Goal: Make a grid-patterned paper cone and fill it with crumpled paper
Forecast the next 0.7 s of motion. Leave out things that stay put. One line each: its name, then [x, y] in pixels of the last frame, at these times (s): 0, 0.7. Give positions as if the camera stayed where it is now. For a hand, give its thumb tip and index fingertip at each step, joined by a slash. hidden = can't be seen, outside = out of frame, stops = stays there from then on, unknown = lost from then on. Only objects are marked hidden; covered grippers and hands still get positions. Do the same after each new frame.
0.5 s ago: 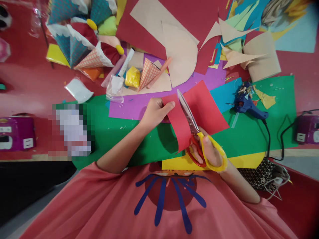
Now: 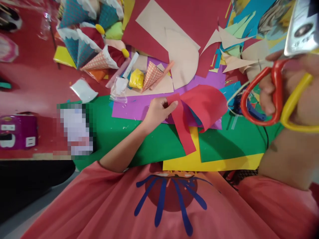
scissors with red and yellow handles: [288, 73] [204, 55]
red paper strip: [181, 125] [173, 123]
left hand: [177, 102]/[170, 111] [167, 96]/[169, 86]
right hand: [287, 56]/[256, 55] [207, 64]/[209, 49]

